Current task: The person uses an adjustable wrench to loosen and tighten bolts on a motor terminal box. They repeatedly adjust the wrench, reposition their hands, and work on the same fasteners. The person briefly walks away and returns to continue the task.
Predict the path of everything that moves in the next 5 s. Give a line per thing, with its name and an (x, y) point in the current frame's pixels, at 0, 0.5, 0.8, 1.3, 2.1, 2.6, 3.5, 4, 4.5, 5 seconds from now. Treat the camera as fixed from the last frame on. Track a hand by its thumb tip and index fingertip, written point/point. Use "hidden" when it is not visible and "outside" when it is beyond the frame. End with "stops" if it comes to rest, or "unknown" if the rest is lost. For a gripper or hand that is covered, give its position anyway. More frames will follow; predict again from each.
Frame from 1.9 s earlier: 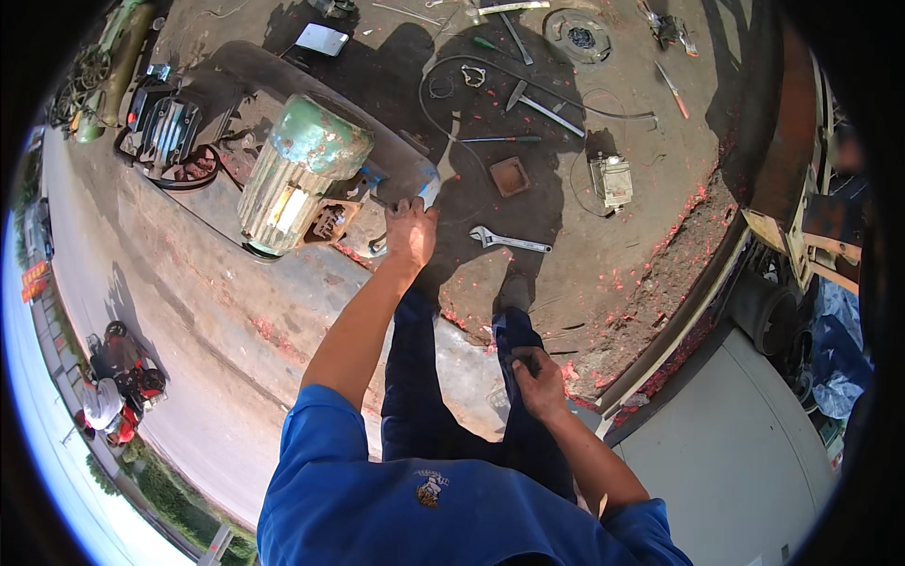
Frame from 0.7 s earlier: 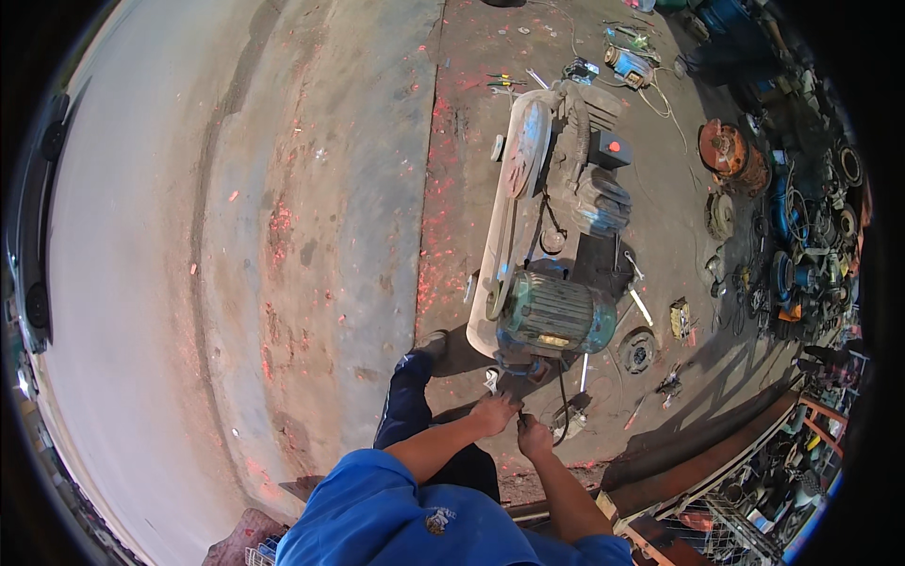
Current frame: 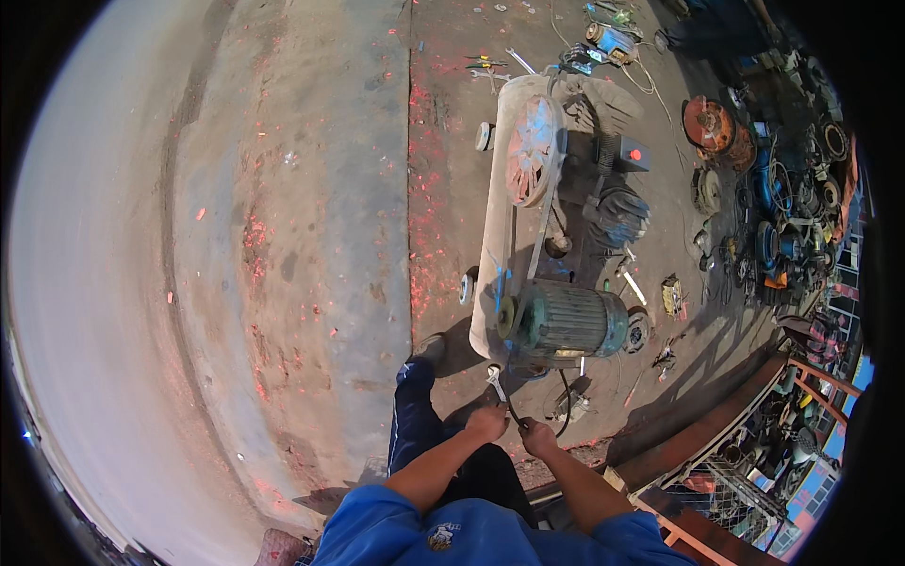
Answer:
small dark sheet of sandpaper: hidden (527, 403) (507, 418) (603, 451) (574, 501) (587, 488) (589, 484) (587, 490) (540, 522) (607, 477)
left hand: (508, 421)/(504, 406) (518, 413)/(519, 396) (506, 425)/(507, 407) (608, 446)/(612, 453) unknown
right hand: (521, 430)/(524, 423) (548, 416)/(550, 411) (576, 402)/(574, 396) (603, 455)/(605, 447) (562, 509)/(564, 501) (583, 489)/(582, 483) (585, 485)/(587, 478) (581, 494)/(580, 487) (532, 527)/(533, 521) (601, 479)/(602, 475)

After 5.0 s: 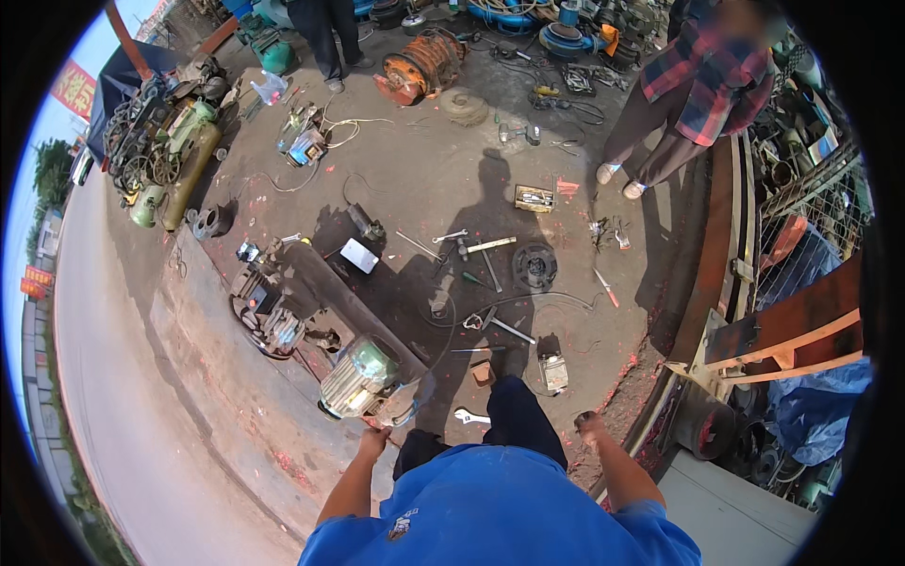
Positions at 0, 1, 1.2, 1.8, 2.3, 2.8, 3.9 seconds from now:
small dark sheet of sandpaper: (584, 419) (606, 305) (553, 234) (550, 217) (534, 13) (526, 35) (516, 38)
left hand: (390, 429)/(384, 437) (393, 312)/(385, 318) (361, 229)/(358, 242) (365, 157)/(363, 161) (396, 87)/(394, 93) (390, 95)/(390, 99) (393, 65)/(393, 69)
right hand: (575, 427)/(578, 420) (584, 310)/(587, 312) (535, 232)/(540, 237) (539, 224)/(539, 223) (530, 12)/(545, 14) (521, 32)/(532, 37) (510, 37)/(523, 41)

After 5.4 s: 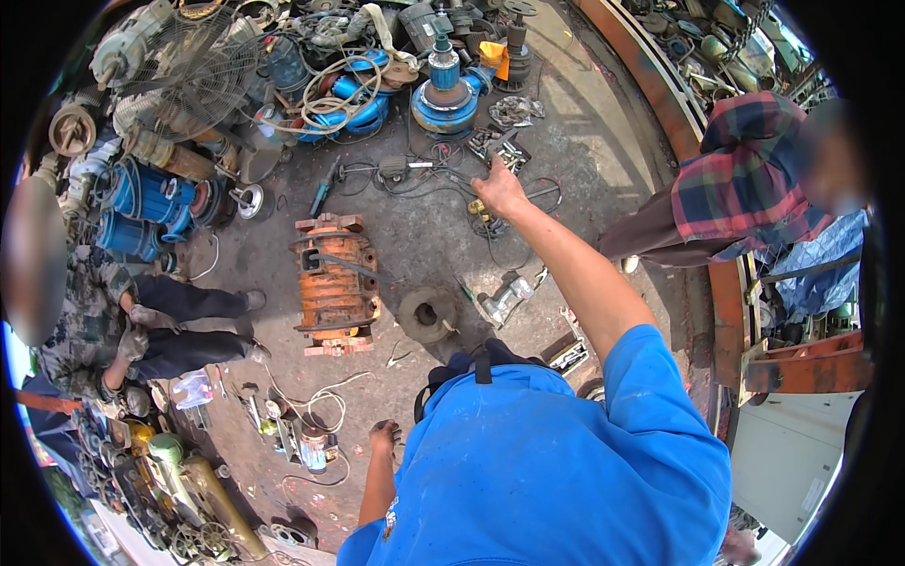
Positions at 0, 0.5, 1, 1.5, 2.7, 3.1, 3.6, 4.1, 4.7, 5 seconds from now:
small dark sheet of sandpaper: hidden hidden hidden (484, 204) (545, 308) (543, 314) (545, 318) (550, 318) (560, 317) (554, 306)
left hand: (391, 420)/(393, 422) (394, 426)/(396, 427) (397, 428)/(399, 429) (400, 425)/(402, 425) (402, 421)/(403, 422) (400, 423)/(401, 423) (401, 424)/(402, 425) (411, 430)/(412, 432) (407, 414)/(400, 415) (414, 403)/(416, 404)
right hand: (475, 180)/(497, 154) (473, 192)/(495, 164) (473, 199)/(495, 172) (478, 216)/(488, 199) (538, 317)/(541, 315) (538, 325)/(539, 322) (538, 329)/(541, 326) (544, 327)/(545, 326) (555, 325)/(556, 322) (548, 314)/(550, 310)

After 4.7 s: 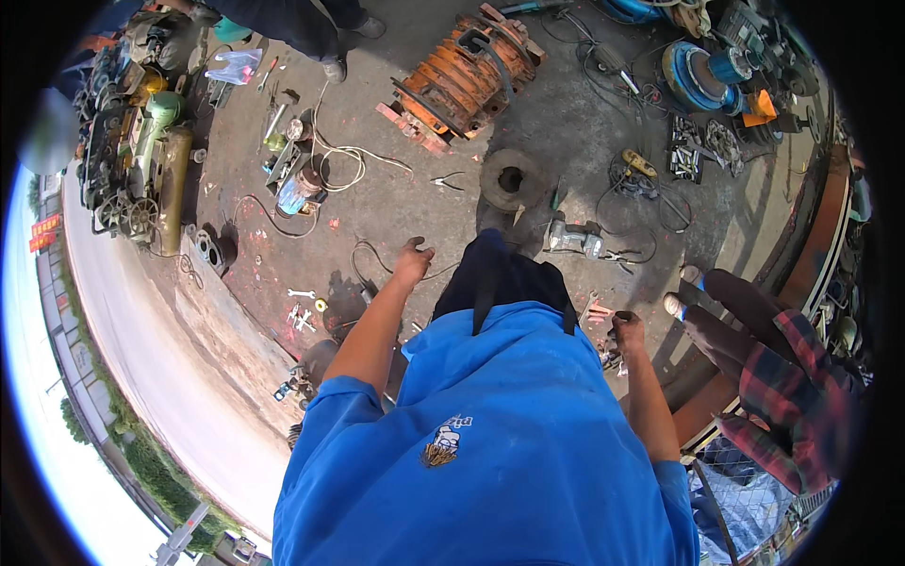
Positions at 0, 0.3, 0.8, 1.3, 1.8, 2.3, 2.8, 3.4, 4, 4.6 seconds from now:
small dark sheet of sandpaper: (622, 317) (631, 307) (611, 314) (608, 317) (609, 317) (605, 332) (572, 351) (589, 340) (590, 340) (575, 362)
left hand: (433, 250)/(424, 242) (450, 247)/(447, 247) (431, 272)/(427, 275) (442, 264)/(438, 269) (459, 233)/(442, 213) (465, 244)/(456, 243) (448, 237)/(444, 234) (440, 261)/(436, 260) (440, 261)/(435, 263) (528, 198)/(516, 165)
right hand: (614, 318)/(614, 316) (623, 307)/(623, 305) (603, 314)/(604, 311) (600, 318)/(602, 315) (601, 316)/(601, 313) (596, 330)/(597, 328) (563, 348)/(566, 344) (581, 339)/(580, 337) (581, 340)/(581, 338) (568, 361)/(569, 360)

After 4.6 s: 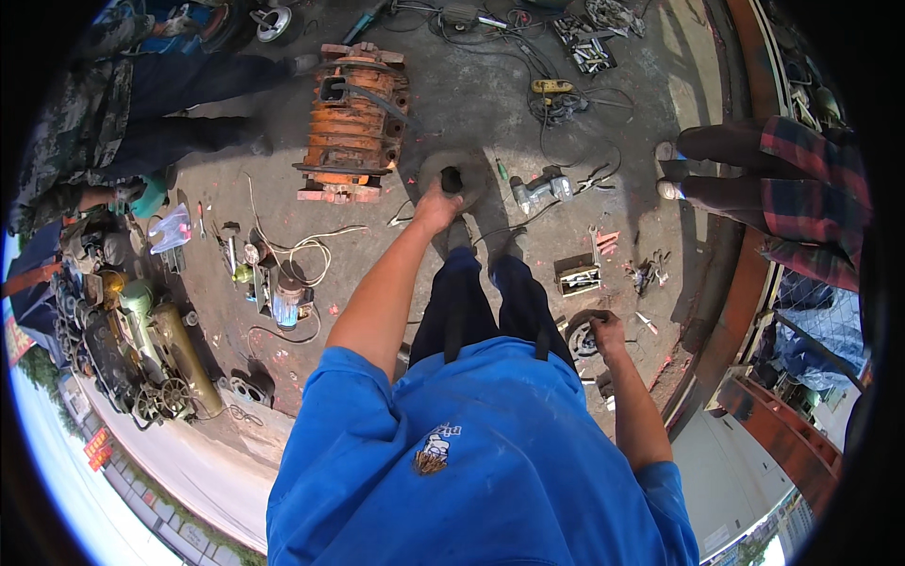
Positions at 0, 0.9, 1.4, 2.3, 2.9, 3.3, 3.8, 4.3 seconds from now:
small dark sheet of sandpaper: (600, 316) (600, 307) (597, 288) (607, 315) (613, 325) (624, 331) (627, 331) (636, 285)
left hand: (458, 200)/(432, 177) (456, 263)/(444, 264) (393, 149)/(375, 144) (421, 285)/(416, 286) (443, 305)/(439, 307) (469, 286)/(463, 287) (479, 268)/(473, 274) (453, 217)/(450, 225)
right hand: (592, 319)/(594, 316) (591, 310)/(592, 306) (589, 294)/(590, 290) (598, 317)/(599, 314) (613, 326)/(610, 325) (623, 335)/(625, 332) (629, 336)/(630, 332) (634, 282)/(633, 281)

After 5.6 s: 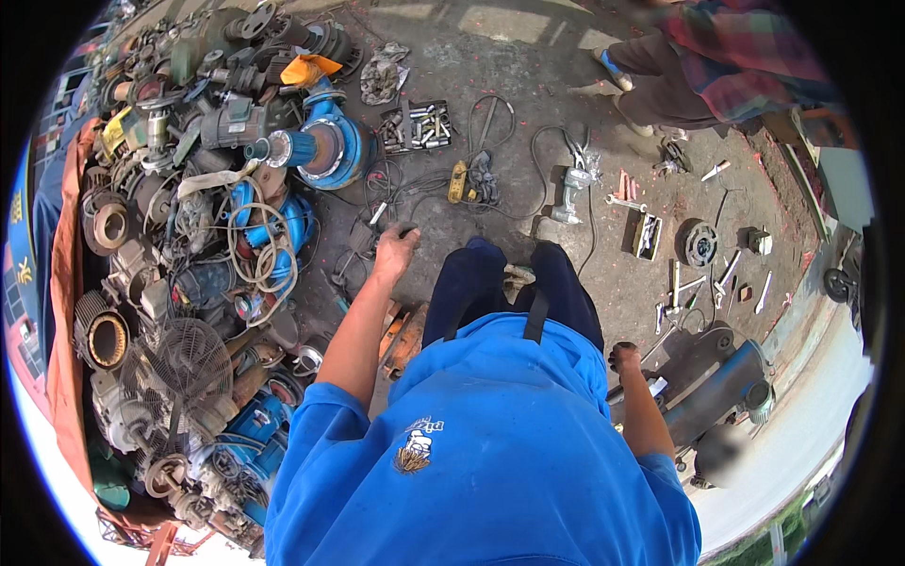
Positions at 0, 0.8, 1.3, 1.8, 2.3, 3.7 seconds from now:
small dark sheet of sandpaper: (619, 352) (481, 311) (484, 290) (474, 286) (644, 341) (805, 276)
long metal scissors: hidden (380, 189) (374, 191) (431, 237) (657, 340) (755, 390)
left hand: (418, 230)/(417, 229) (376, 210)/(377, 209) (372, 201)/(372, 198) (418, 255)/(413, 254) (630, 342)/(635, 334) (806, 280)/(801, 277)
right hand: (609, 348)/(607, 352) (472, 312)/(477, 313) (476, 290)/(481, 293) (465, 286)/(479, 284) (641, 336)/(647, 330) (752, 386)/(746, 389)

